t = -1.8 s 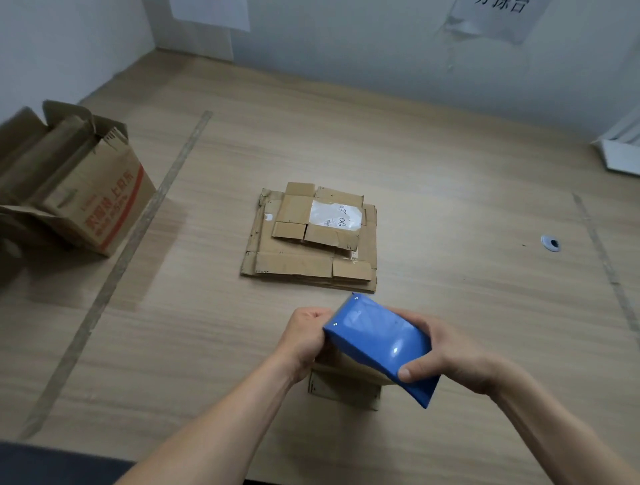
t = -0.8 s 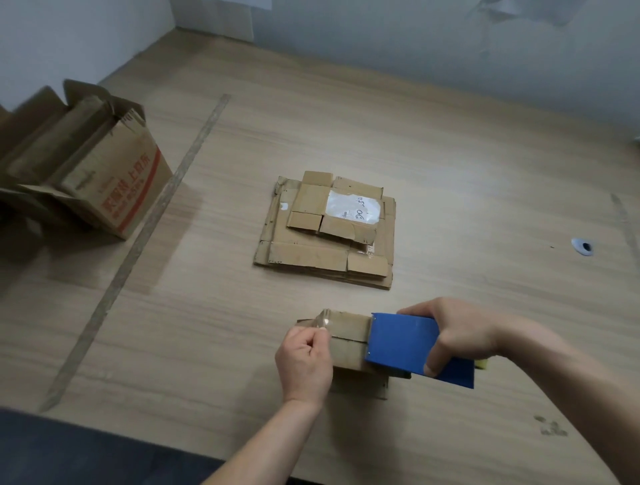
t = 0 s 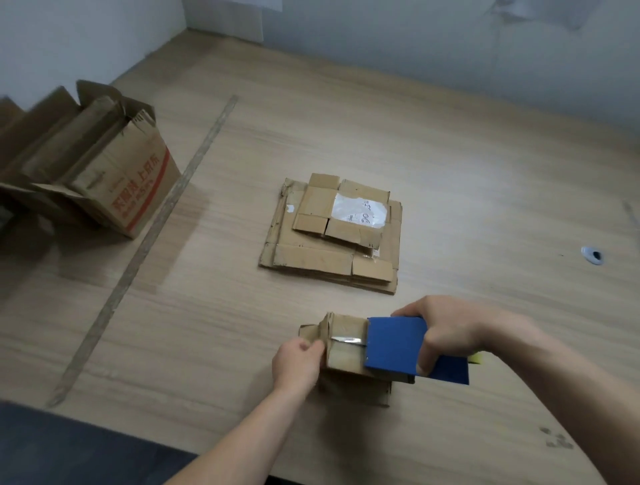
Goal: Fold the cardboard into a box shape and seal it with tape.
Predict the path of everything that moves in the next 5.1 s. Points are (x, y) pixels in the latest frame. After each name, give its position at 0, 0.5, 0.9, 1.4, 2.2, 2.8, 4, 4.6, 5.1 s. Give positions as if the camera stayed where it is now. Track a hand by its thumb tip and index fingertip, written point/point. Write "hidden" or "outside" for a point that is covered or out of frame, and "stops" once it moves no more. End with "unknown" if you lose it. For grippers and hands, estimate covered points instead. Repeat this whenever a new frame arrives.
blue tape dispenser: (415, 348) (417, 348) (460, 355) (513, 375) (437, 352) (472, 359) (510, 364) (495, 378) (521, 418)
small brown cardboard box: (350, 355) (389, 371) (402, 358) (401, 358) (374, 344) (398, 351) (395, 386) stops
left hand: (318, 346)/(313, 365) (369, 371)/(362, 309) (366, 373)/(356, 323) (356, 386)/(358, 321) (370, 365)/(361, 309) (394, 389)/(402, 328) (401, 310)/(400, 295) (421, 333)/(432, 340) (368, 308)/(376, 320)
right hand: (413, 366)/(389, 326) (417, 363)/(393, 327) (481, 379)/(432, 340) (524, 397)/(489, 366) (428, 356)/(432, 336) (461, 366)/(467, 346) (521, 382)/(484, 330) (515, 400)/(463, 330) (543, 450)/(496, 387)

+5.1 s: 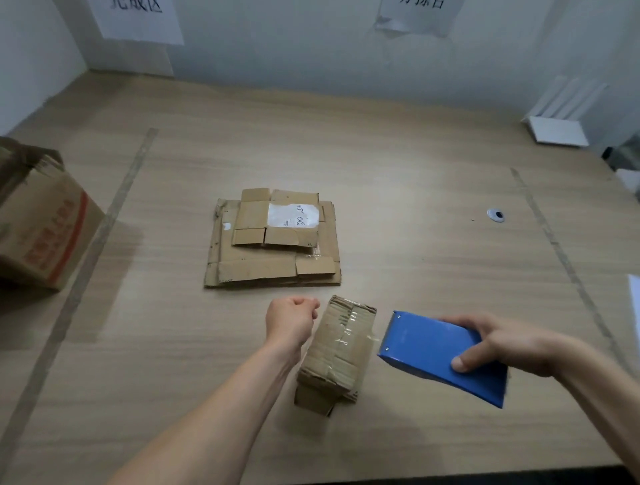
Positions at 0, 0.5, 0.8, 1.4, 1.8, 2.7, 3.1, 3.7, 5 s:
blue tape dispenser: (443, 354) (444, 353) (432, 356) (401, 353) (390, 351) (417, 349) (428, 343) (398, 336) (419, 389)
small brown cardboard box: (337, 353) (337, 353) (337, 353) (334, 355) (326, 354) (335, 350) (333, 356) (294, 396) (294, 396)
left hand: (312, 299)/(321, 308) (310, 291)/(318, 301) (306, 306)/(314, 315) (320, 312)/(295, 325) (353, 397)/(362, 325) (366, 382)/(349, 313) (364, 362)/(345, 310) (344, 307)/(358, 314) (275, 352)/(281, 363)
right hand: (460, 372)/(424, 336) (454, 365)/(426, 338) (435, 368)/(415, 344) (391, 359)/(390, 343) (379, 357)/(382, 343) (410, 357)/(408, 340) (424, 353)/(413, 329) (413, 352)/(371, 304) (430, 410)/(394, 375)

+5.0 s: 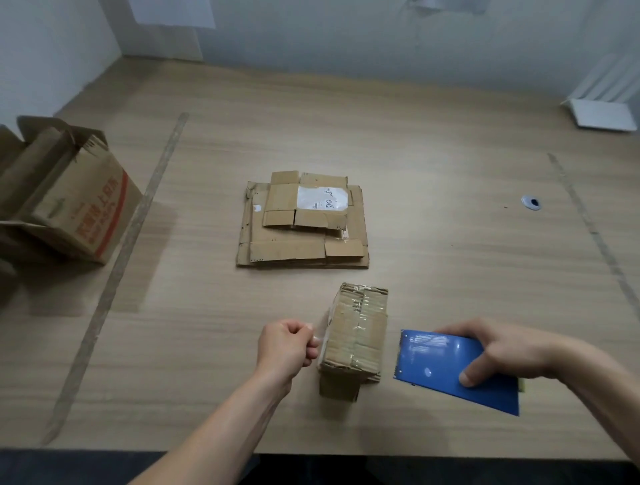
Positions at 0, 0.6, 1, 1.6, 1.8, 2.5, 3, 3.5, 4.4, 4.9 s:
blue tape dispenser: (457, 367) (425, 370) (421, 370) (402, 371) (411, 361) (428, 359) (463, 352) (483, 355) (505, 378) (514, 379)
small brown cardboard box: (354, 338) (362, 334) (369, 324) (362, 326) (362, 326) (374, 324) (382, 332) (392, 335) (383, 336) (384, 337)
left hand: (308, 328)/(314, 338) (324, 330)/(324, 346) (366, 367)/(363, 314) (349, 366)/(357, 338) (347, 367)/(355, 343) (396, 371)/(380, 298) (395, 363)/(385, 306) (393, 358)/(385, 305) (389, 369)/(367, 324) (386, 324)/(359, 286)
right hand: (469, 387)/(430, 353) (419, 377)/(403, 353) (417, 377)/(403, 354) (392, 376)/(394, 358) (408, 371)/(406, 344) (429, 368)/(432, 323) (467, 363)/(481, 320) (487, 369)/(506, 331) (508, 376)/(516, 363) (446, 312)/(433, 316)

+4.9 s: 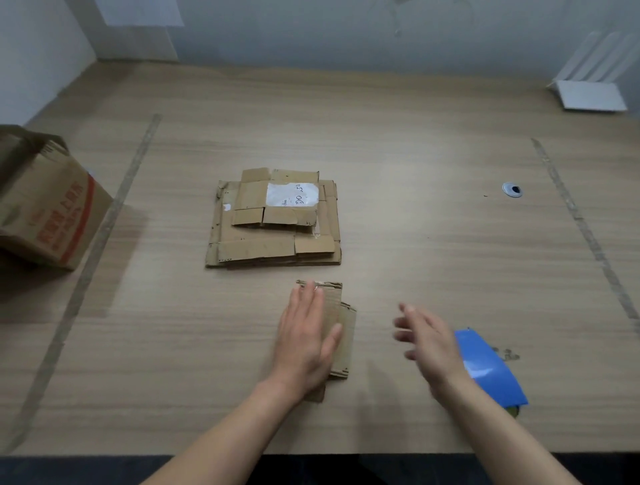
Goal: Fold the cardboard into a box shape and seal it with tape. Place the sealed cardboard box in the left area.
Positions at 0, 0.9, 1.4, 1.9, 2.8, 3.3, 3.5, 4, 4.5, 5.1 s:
small brown cardboard box: (324, 335) (314, 319) (301, 318) (233, 300) outside outside stops
left hand: (341, 321)/(318, 282) (278, 298)/(273, 308) (247, 320)/(257, 319) (189, 345)/(183, 322) outside outside outside (218, 232)/(206, 220) (260, 230)/(244, 201) (227, 194)/(220, 194)
right hand: (406, 306)/(394, 310) (324, 299)/(307, 312) (319, 316)/(310, 320) (227, 295)/(223, 303) outside outside (79, 280)/(99, 270) (301, 233)/(312, 214) (301, 229)/(313, 199) (291, 181)/(287, 171)

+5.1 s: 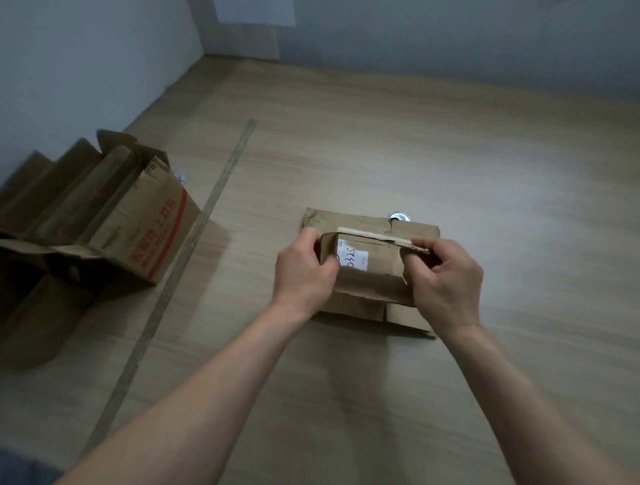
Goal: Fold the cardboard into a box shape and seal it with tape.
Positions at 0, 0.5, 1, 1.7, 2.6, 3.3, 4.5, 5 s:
small cardboard box with white label: (372, 265) (361, 391) (367, 408) (385, 446) (393, 437) (397, 425) (399, 437) (395, 440)
left hand: (328, 255)/(322, 256) (313, 377)/(314, 369) (368, 395)/(331, 390) (334, 406)/(340, 416) (368, 460)/(369, 430) (386, 434)/(392, 407) (393, 450)/(398, 409) (386, 443)/(395, 430)
right hand: (410, 253)/(407, 240) (391, 380)/(416, 353) (380, 405)/(388, 414) (420, 472)/(417, 397) outside/(427, 440) (411, 457)/(417, 414) outside outside/(492, 443)

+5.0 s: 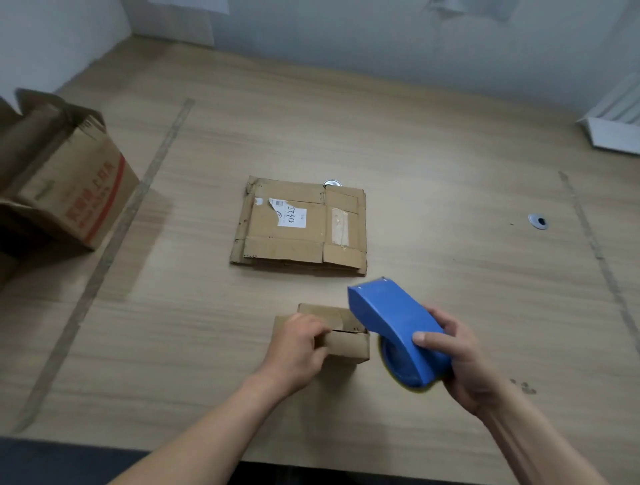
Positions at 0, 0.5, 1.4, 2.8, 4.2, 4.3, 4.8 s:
blue tape dispenser: (402, 330) (344, 309) (382, 331) (368, 332) stops
small cardboard box with white label: (332, 334) (314, 344) (314, 344) (314, 344) (315, 357) (315, 356) (330, 367)
left hand: (326, 346)/(333, 334) (302, 297)/(319, 299) (273, 321)/(284, 320) (270, 361)/(280, 359) (294, 356)/(295, 376) (294, 354)/(299, 372) (356, 383)/(307, 314)
right hand: (416, 345)/(398, 311) (360, 319)/(340, 286) (396, 344)/(370, 311) (370, 346)/(342, 308) (359, 347)/(331, 315) stops

